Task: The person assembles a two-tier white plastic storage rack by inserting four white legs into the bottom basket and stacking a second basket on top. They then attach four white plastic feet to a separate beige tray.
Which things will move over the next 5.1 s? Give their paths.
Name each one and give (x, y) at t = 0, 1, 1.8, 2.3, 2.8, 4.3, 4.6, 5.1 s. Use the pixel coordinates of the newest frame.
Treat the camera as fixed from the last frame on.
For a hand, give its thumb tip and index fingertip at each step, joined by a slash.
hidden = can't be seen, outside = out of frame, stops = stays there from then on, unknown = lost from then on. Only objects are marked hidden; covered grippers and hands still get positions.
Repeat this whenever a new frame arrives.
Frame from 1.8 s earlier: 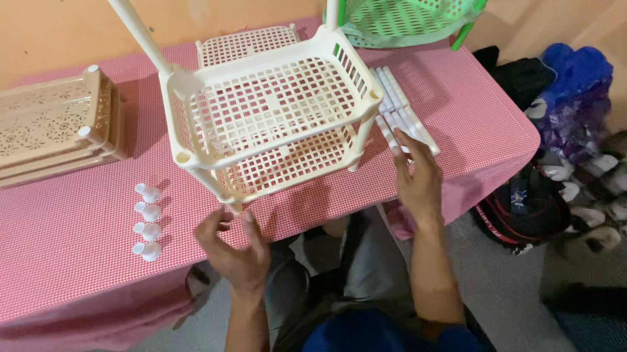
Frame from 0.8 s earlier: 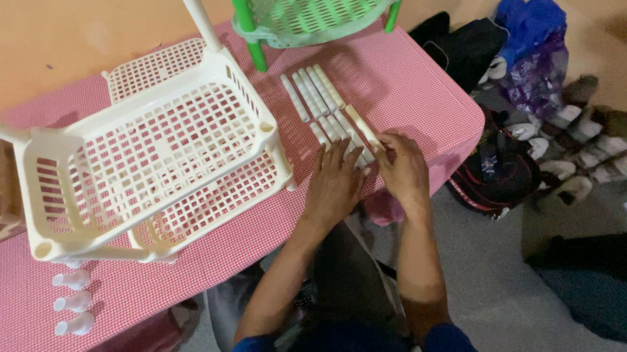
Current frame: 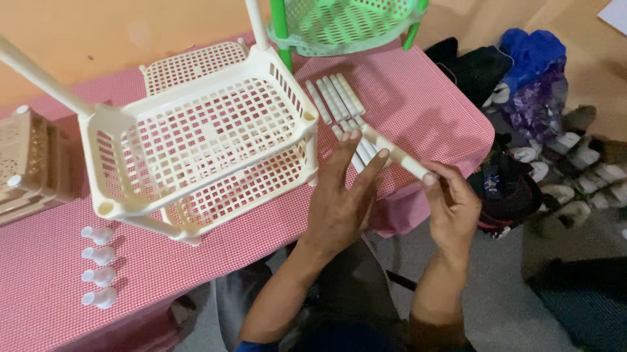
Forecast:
cream two-tier plastic rack: (214, 147) (214, 147) (214, 147) (214, 147) (214, 147) (219, 158) stops
cream plastic tube leg: (397, 154) (369, 162) (368, 149) (383, 142) (355, 74) (323, 90) stops
left hand: (380, 182)/(386, 152) (340, 191)/(333, 159) (332, 187)/(324, 164) (327, 140)/(324, 115) (336, 152)/(312, 108) (329, 147)/(309, 138) stops
right hand: (428, 174)/(426, 162) (408, 141)/(405, 101) (405, 131)/(417, 85) (409, 156)/(418, 124) (365, 46)/(369, 1) (336, 71)/(318, 39) (336, 74)/(318, 45) (342, 78)/(317, 58)

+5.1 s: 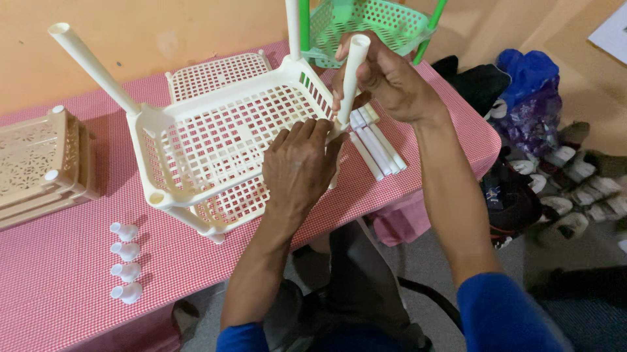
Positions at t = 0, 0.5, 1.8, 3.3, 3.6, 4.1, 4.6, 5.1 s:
cream two-tier plastic rack: (247, 149) (250, 149) (228, 141) (228, 141) (228, 141) (228, 141) (215, 163) (246, 140)
cream plastic tube leg: (351, 81) (353, 80) (327, 63) stops
cream plastic tube leg: (372, 113) hidden (370, 87) (249, 240) (178, 254) (105, 230) outside outside
left hand: (343, 140)/(327, 132) (347, 143)/(326, 116) (363, 137)/(358, 114) (214, 262)/(202, 249) (161, 281)/(144, 265) (135, 259)/(93, 265) (91, 222)/(67, 204) (104, 210)/(107, 192)
right hand: (363, 73)/(340, 59) (363, 86)/(339, 64) (371, 108)/(371, 92) (315, 208)/(308, 194) (259, 211)/(258, 194) (139, 228)/(126, 194) (35, 167)/(28, 122) outside

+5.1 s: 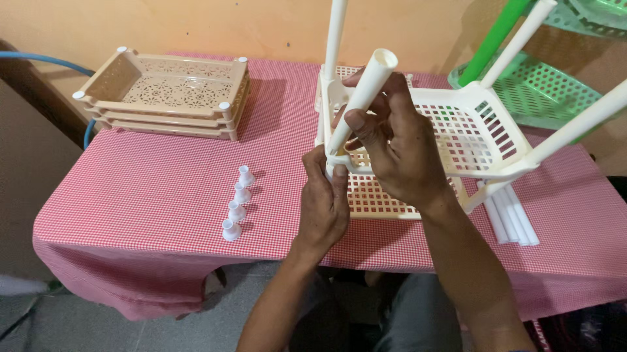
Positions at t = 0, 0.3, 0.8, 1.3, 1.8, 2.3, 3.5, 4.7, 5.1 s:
cream two-tier plastic rack: (431, 156) (439, 155) (441, 152) (437, 152) (436, 151) (421, 150) (410, 158) stops
cream plastic tube leg: (361, 102) (364, 99) (347, 99) (348, 104) (347, 107) (361, 120) stops
white perforated plastic basket: (348, 74) (348, 74) (348, 74) (348, 74) (348, 74) (348, 74) (348, 74) (383, 92) (387, 71)
left hand: (339, 164)/(334, 153) (339, 165)/(334, 150) (337, 166)/(330, 149) (337, 166)/(332, 150) (338, 166)/(331, 150) (343, 176)/(333, 155) (324, 191)/(310, 166) (357, 104)/(350, 91) (361, 93)/(350, 79)
right hand: (348, 116)/(352, 82) (353, 110)/(359, 82) (338, 113)/(342, 86) (337, 119)/(336, 98) (341, 123)/(333, 99) (358, 172)/(375, 118) (533, 195)/(537, 174) (426, 108)/(417, 91) (429, 104)/(425, 77)

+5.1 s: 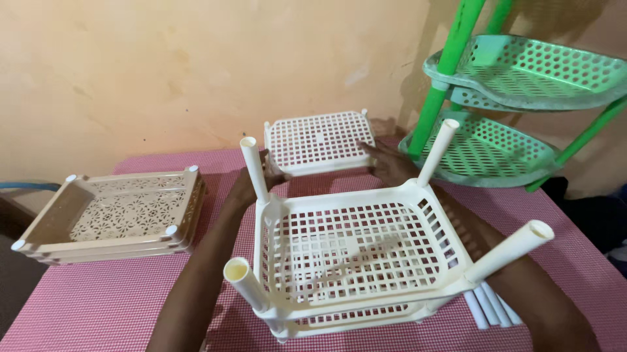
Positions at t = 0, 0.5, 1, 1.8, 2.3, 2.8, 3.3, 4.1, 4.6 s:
cream plastic tube leg: (250, 288) (250, 288) (250, 288) (250, 288) (250, 288) (250, 288) (240, 308) (244, 337) (244, 337)
white perforated plastic basket: (319, 142) (321, 40) (412, 153) (392, 244) (383, 252) (379, 255) (381, 284) (374, 165) (361, 179)
left hand: (293, 174)/(282, 157) (235, 98)/(194, 52) unknown
right hand: (365, 174)/(355, 147) (451, 64)/(436, 28) outside outside/(571, 147) (590, 239)/(542, 159) (586, 234)/(532, 183) (555, 286)/(564, 220) (481, 101)/(466, 111) (446, 107)/(439, 119)

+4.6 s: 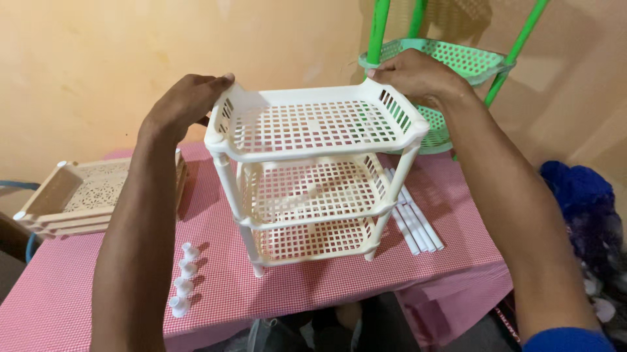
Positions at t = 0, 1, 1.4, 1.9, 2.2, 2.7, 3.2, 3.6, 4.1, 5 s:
cream two-tier plastic rack: (312, 207) (312, 207) (312, 207) (310, 218) (311, 217) (311, 218) (306, 222) (308, 221) (306, 223) (301, 204)
cream plastic tube leg: (402, 174) (402, 174) (402, 174) (401, 178) (400, 176) (400, 176) (401, 180) (403, 173) (391, 193) (318, 194)
cream plastic tube leg: (231, 190) (231, 190) (231, 190) (227, 196) (230, 193) (226, 191) (222, 193) (220, 194) (209, 171) (217, 131)
white perforated plastic basket: (313, 123) (312, 125) (310, 121) (307, 129) (310, 130) (310, 129) (305, 128) (308, 122) (307, 121) (300, 113)
left hand: (228, 77)/(230, 92) (230, 81)/(229, 96) (174, 66)/(185, 76) (196, 157)/(216, 137) (200, 159)/(218, 143) (197, 164)/(215, 146) (210, 173)/(199, 140) (252, 230)/(225, 211) (267, 223)/(226, 206) (323, 267)/(285, 232)
right hand: (369, 74)/(369, 87) (365, 81)/(367, 84) (432, 56)/(406, 62) (432, 122)/(409, 125) (431, 123)/(412, 131) (430, 125)/(411, 130) (426, 149)/(421, 118) (384, 213)/(390, 187) (365, 237)/(379, 215) (363, 210)/(379, 184)

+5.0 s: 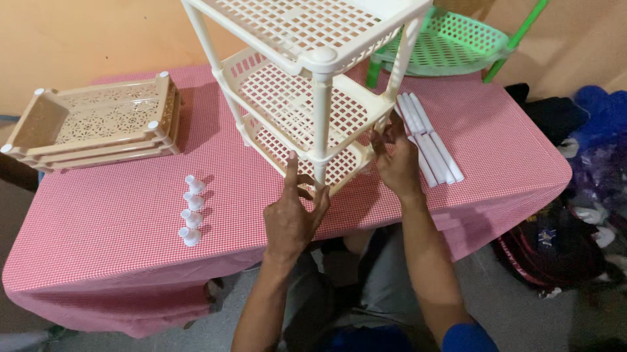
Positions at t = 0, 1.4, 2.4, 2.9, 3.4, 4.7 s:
cream two-tier plastic rack: (304, 122) (315, 114) (294, 64) (286, 32) (278, 27) (271, 25)
cream plastic tube leg: (321, 115) (290, 112) (364, 13) outside outside hidden
cream plastic tube leg: (205, 39) (204, 60) (210, 21) outside outside outside
left hand: (327, 190)/(288, 154) (314, 186)/(279, 159) (245, 95)/(237, 95) (255, 92)/(234, 70) (252, 92)/(235, 89) (265, 104)/(250, 94)
right hand: (370, 131)/(388, 103) (391, 96)/(406, 77) (353, 86)/(357, 79) (337, 75)/(347, 46) (333, 79)/(339, 58) (307, 100)/(321, 70)

